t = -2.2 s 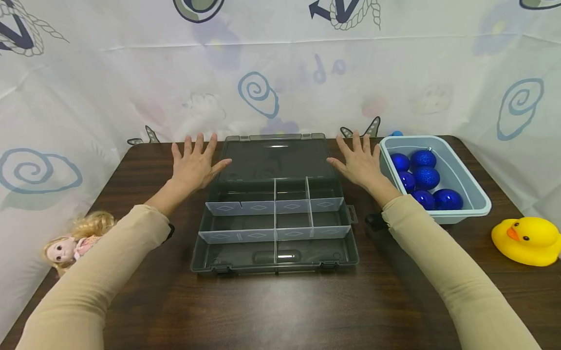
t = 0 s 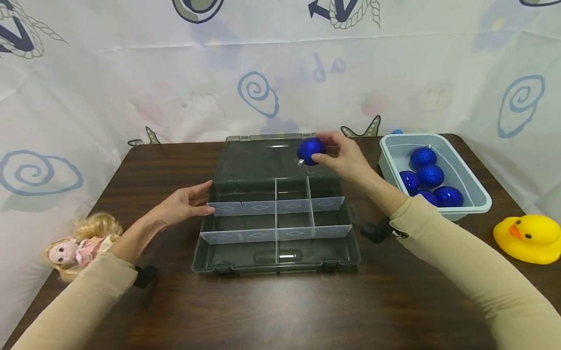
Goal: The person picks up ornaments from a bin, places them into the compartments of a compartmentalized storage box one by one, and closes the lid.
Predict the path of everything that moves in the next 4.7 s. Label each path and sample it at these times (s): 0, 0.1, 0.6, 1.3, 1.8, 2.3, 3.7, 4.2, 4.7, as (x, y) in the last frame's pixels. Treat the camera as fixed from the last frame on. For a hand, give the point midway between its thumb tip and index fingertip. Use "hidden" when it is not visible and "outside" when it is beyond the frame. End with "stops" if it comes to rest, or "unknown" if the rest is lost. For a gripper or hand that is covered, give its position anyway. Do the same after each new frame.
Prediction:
matte blue ball ornament: (311, 151) (292, 154) (259, 193) (234, 197) stops
glittery blue ball ornament: (423, 157) (423, 157) (423, 157) (423, 157) (422, 157) (422, 158) (412, 155) (350, 144) (293, 181)
right hand: (309, 146) (290, 149) (256, 180) (347, 138) (420, 145) (415, 152) (406, 151) (345, 141) (288, 180)

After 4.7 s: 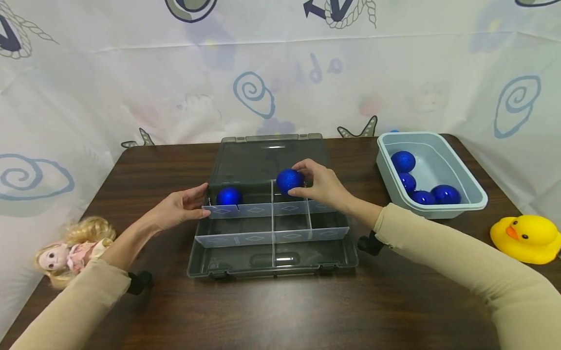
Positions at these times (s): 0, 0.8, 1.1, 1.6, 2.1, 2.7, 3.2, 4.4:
glittery blue ball ornament: (289, 182) (293, 195) stops
glittery blue ball ornament: (402, 161) (402, 161) (402, 161) (403, 165) (404, 164) (394, 146) (331, 183) (321, 192)
right hand: (284, 181) (316, 161) (390, 146) (397, 158) (396, 157) (390, 143) (328, 180) (394, 169)

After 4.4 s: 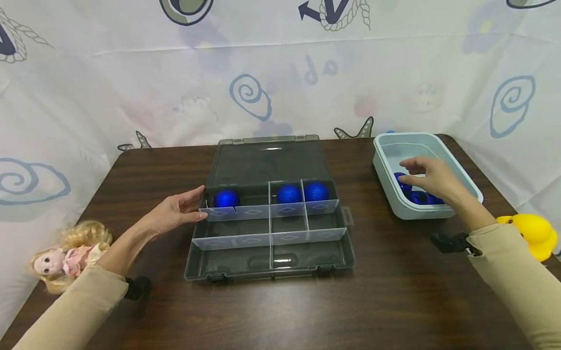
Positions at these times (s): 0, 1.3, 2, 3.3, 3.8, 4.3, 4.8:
shiny blue ball ornament: (402, 182) (390, 148) (285, 160) (248, 220) (253, 225) stops
right hand: (390, 169) (389, 145) (286, 156) (239, 215) (257, 195) (351, 154) (398, 174)

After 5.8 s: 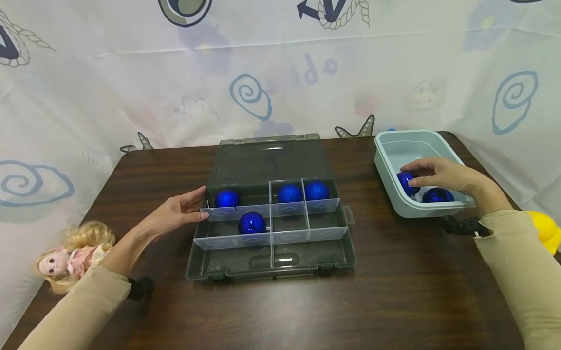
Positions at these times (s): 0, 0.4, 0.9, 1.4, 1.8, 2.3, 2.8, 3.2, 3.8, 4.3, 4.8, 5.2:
shiny blue ball ornament: (408, 183) (412, 160) (360, 156) (296, 186) (288, 207) (287, 218) (289, 222) stops
shiny blue ball ornament: (437, 196) (437, 196) (437, 196) (437, 196) (437, 196) (437, 196) (437, 196) (437, 196) (437, 196) (431, 196) (422, 179) (394, 159)
right hand: (397, 177) (408, 154) (357, 149) (296, 179) (283, 202) (279, 215) (312, 173) (392, 159) (418, 182) (412, 189) (413, 170) (393, 150)

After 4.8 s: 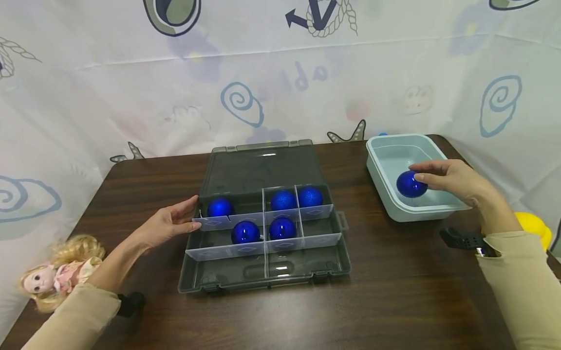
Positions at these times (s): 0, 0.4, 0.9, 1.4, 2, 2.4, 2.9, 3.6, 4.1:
shiny blue ball ornament: (412, 184) (384, 165) (323, 206) (319, 223) stops
gray compartment storage box with hinged lid: (265, 234) (265, 234) (265, 234) (265, 234) (265, 234) (265, 234) (265, 234) (264, 235) (260, 209)
right hand: (403, 174) (383, 155) (319, 194) (308, 218) (315, 195) (321, 170) (316, 170) (315, 155) (314, 145)

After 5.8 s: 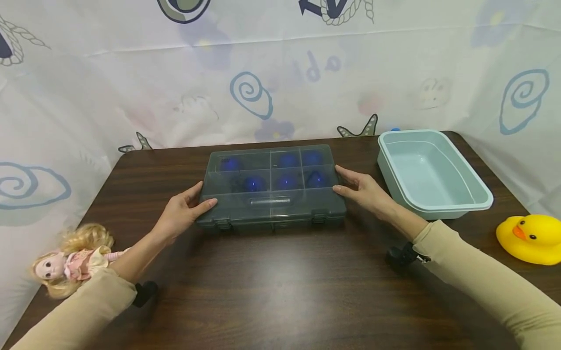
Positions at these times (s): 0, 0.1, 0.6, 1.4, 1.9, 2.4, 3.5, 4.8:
left hand: (202, 190) (202, 190) (203, 190) (233, 183) (309, 194) (312, 197) stops

